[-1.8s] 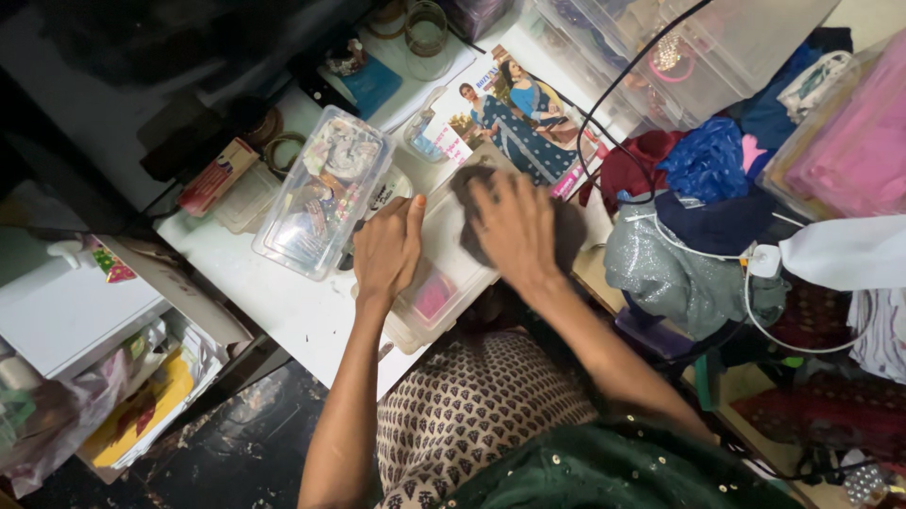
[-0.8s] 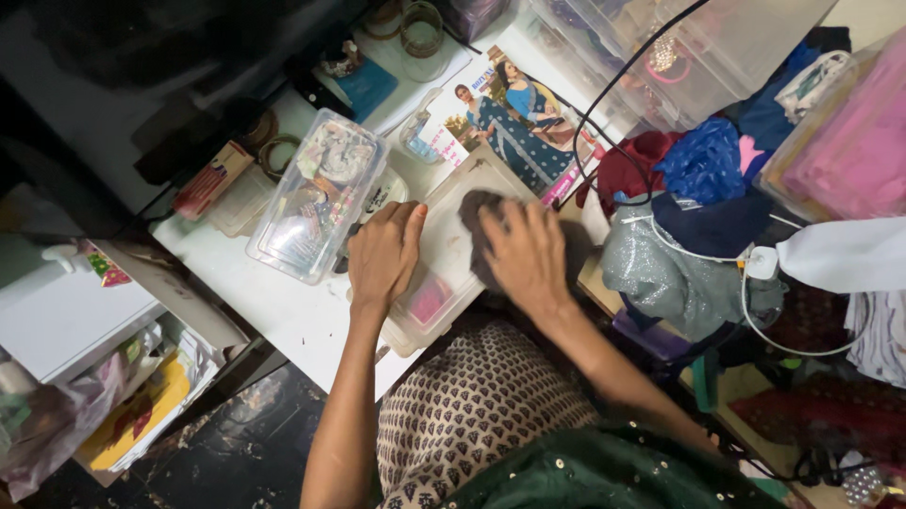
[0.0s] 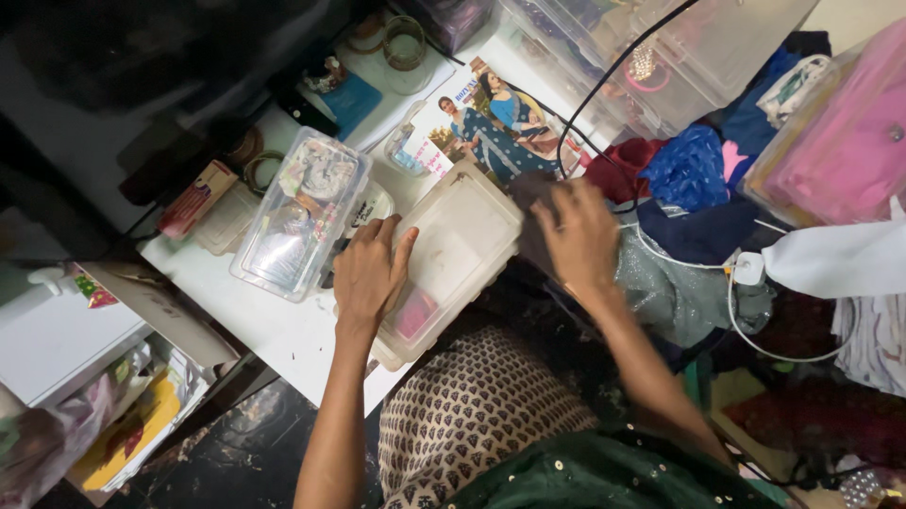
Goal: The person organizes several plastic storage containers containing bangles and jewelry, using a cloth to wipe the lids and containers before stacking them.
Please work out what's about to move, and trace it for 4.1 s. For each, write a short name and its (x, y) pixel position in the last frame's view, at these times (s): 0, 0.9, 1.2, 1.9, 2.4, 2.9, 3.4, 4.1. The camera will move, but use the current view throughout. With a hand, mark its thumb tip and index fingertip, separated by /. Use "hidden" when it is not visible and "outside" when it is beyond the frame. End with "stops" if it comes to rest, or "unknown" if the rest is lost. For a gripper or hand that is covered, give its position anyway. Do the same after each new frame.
dark brown cloth: (549, 219) (691, 185) (683, 187) (748, 227) (727, 316) (716, 202) (540, 151) (459, 261)
clear plastic box with pink bangles: (701, 51) (701, 51) (733, 38) (755, 77) (721, 151) (522, 192) (481, 225) (476, 207)
left hand: (413, 230)/(397, 220) (699, 147)/(687, 98) (682, 79)/(632, 19) (674, 91)/(638, 120) (634, 159)/(608, 152) (439, 204)/(432, 174) (409, 227)/(410, 201) (356, 233)/(376, 253)
right hand: (535, 209)/(554, 196) (726, 136)/(713, 136) (723, 138)/(716, 133) (802, 168)/(786, 173) (749, 251)/(761, 237) (717, 154)/(719, 147) (493, 141)/(512, 94) (388, 268)/(374, 237)

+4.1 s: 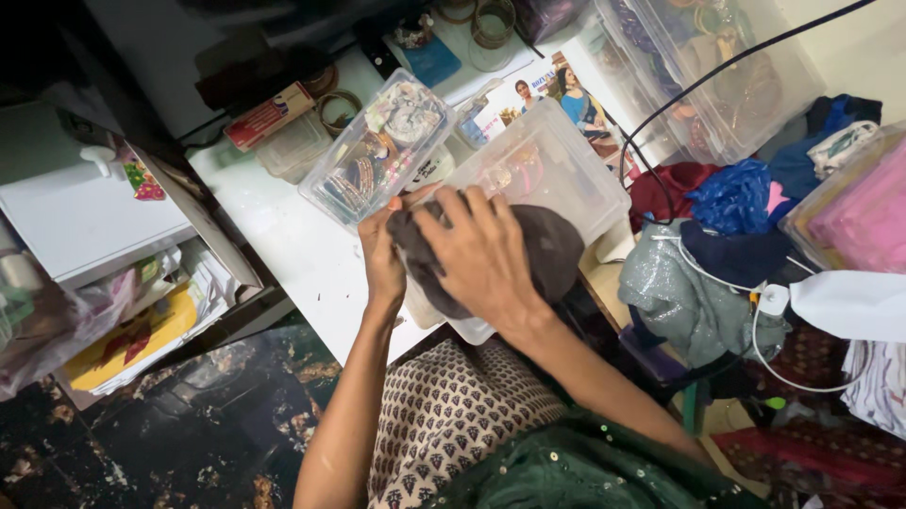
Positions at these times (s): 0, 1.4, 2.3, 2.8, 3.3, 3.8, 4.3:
dark brown cloth: (488, 257) (479, 256) (514, 234) (481, 230) (491, 245) stops
left hand: (391, 201)/(400, 227) (397, 203)/(427, 191) (401, 209)/(428, 195) (401, 207)/(404, 192) (410, 205)/(423, 210) (407, 198)/(425, 197) (417, 194)/(422, 182)
right hand: (426, 243)/(422, 209) (425, 244)/(418, 220) (465, 214)/(466, 181) (435, 288)/(451, 187) (647, 381)/(654, 369) (695, 363)/(714, 303) (570, 326)/(543, 207)

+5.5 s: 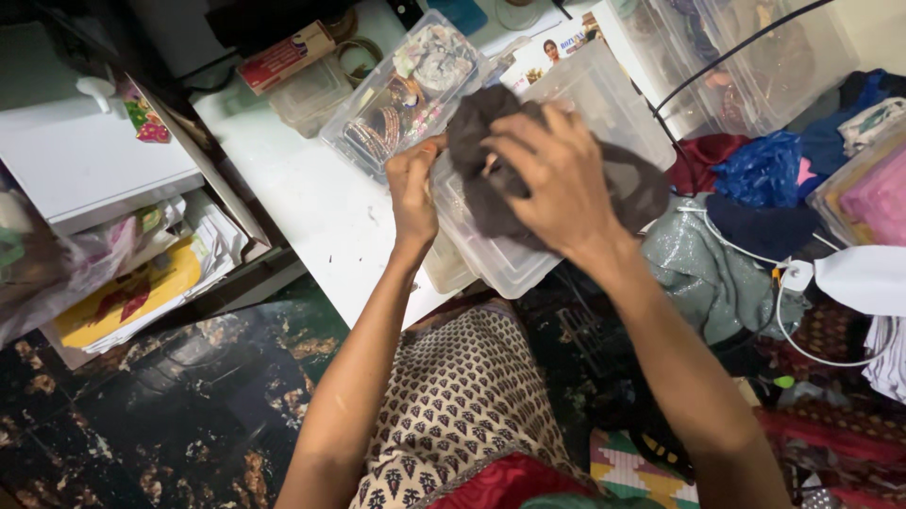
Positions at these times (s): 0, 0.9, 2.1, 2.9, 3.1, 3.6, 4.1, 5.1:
dark brown cloth: (545, 173) (533, 202) (566, 181) (537, 216) (569, 171) (596, 151) (528, 215) (585, 162)
clear plastic box with pink bangles: (552, 170) (558, 151) (563, 171) (562, 165) (562, 176) (554, 177) (563, 162) (552, 173)
left hand: (427, 152)/(451, 141) (429, 145)/(456, 145) (440, 153)/(468, 140) (433, 160)/(463, 147) (435, 157)/(456, 148) (432, 157)/(469, 142) (450, 165)/(454, 165) (421, 160)/(459, 145)
right hand: (494, 174)/(493, 143) (459, 216)/(454, 171) (506, 174)/(509, 141) (447, 239)/(464, 205) (490, 164)/(502, 144) (533, 130)/(544, 100) (436, 241)/(454, 185) (510, 124)/(524, 116)

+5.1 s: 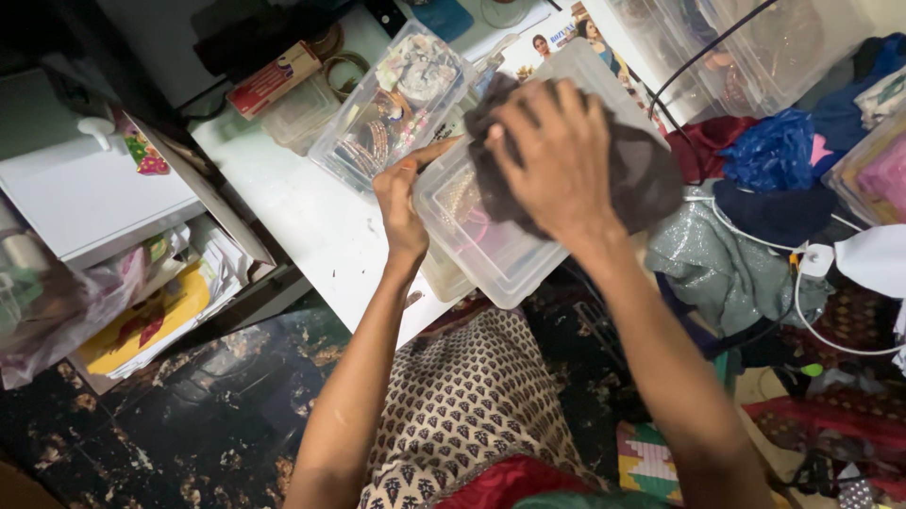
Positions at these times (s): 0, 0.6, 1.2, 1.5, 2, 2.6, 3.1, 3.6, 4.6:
dark brown cloth: (573, 158) (539, 276) (530, 259) (510, 210) (611, 115) (529, 210) (587, 198) (640, 183) (621, 117)
left hand: (408, 170)/(446, 152) (419, 167)/(456, 149) (419, 165)/(455, 147) (429, 187)/(430, 165) (415, 166)/(453, 150) (409, 170)/(429, 173) (412, 166)/(449, 148) (427, 157)/(450, 151) (510, 173)/(485, 123)
right hand: (492, 127)/(507, 117) (468, 291)/(469, 261) (445, 252)/(455, 230) (421, 189)/(427, 163) (563, 56)/(570, 46) (448, 180)/(457, 153) (540, 171)/(545, 157) (629, 142)/(641, 137) (576, 62)/(581, 50)

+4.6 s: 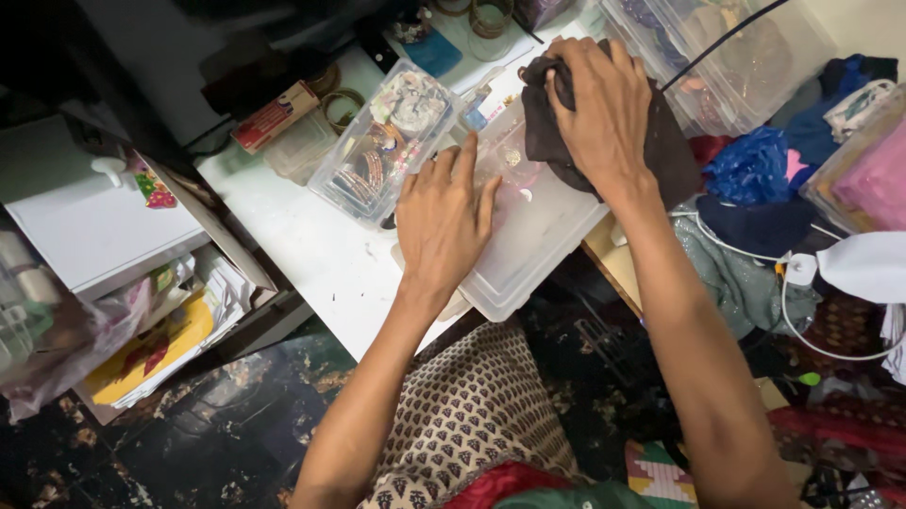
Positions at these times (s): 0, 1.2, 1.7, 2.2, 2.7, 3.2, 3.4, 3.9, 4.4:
dark brown cloth: (602, 124) (640, 194) (605, 134) (597, 143) (544, 289) (609, 216) (631, 183) (641, 214) (597, 272)
left hand: (496, 183)/(470, 136) (493, 182)/(491, 133) (494, 183)/(493, 136) (487, 171)/(484, 132) stops
right hand: (554, 73)/(559, 62) (620, 143)/(631, 140) (562, 75)/(574, 67) (543, 97)/(562, 87) (481, 276)/(495, 270) (582, 178)/(598, 173) (610, 144)/(625, 143) (628, 167)/(642, 168) (571, 230)/(586, 227)

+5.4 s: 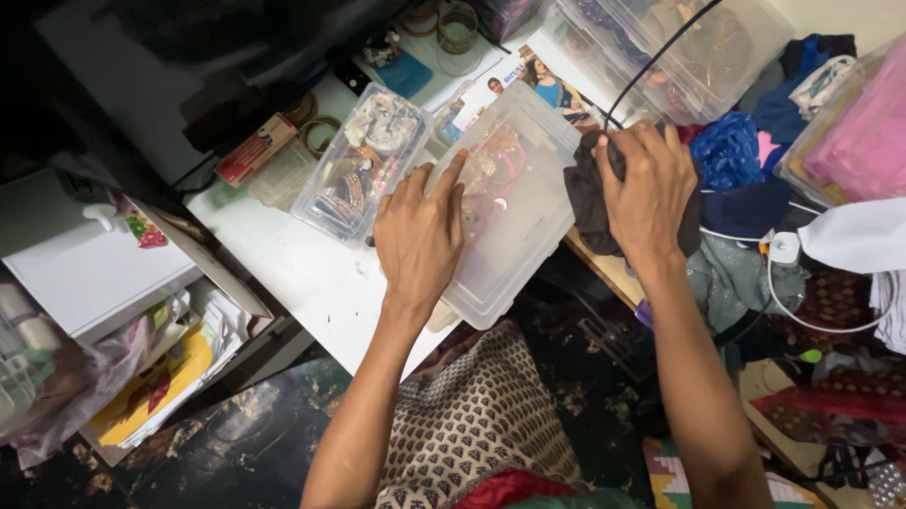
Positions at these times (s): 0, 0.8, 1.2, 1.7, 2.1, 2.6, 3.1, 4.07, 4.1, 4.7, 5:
dark brown cloth: (623, 191) (523, 333) (541, 299) (613, 199) (577, 243) (532, 273) (543, 152) (512, 268) (511, 268) (565, 180) (565, 173)
left hand: (458, 190)/(459, 152) (456, 188)/(456, 151) (457, 188)/(457, 151) (458, 191)/(458, 155) (461, 186)/(457, 155) (460, 198)/(442, 161) (466, 211)/(442, 163) (456, 207)/(435, 159) stops
right hand: (600, 144)/(610, 138) (479, 314)/(497, 310) (515, 274)/(532, 274) (592, 152)/(613, 146) (517, 210)/(532, 187) (485, 298)/(463, 258) (507, 146)/(486, 122) (460, 275)/(465, 249) (460, 277)/(465, 247) (545, 154)/(545, 138) (520, 146)/(518, 121)

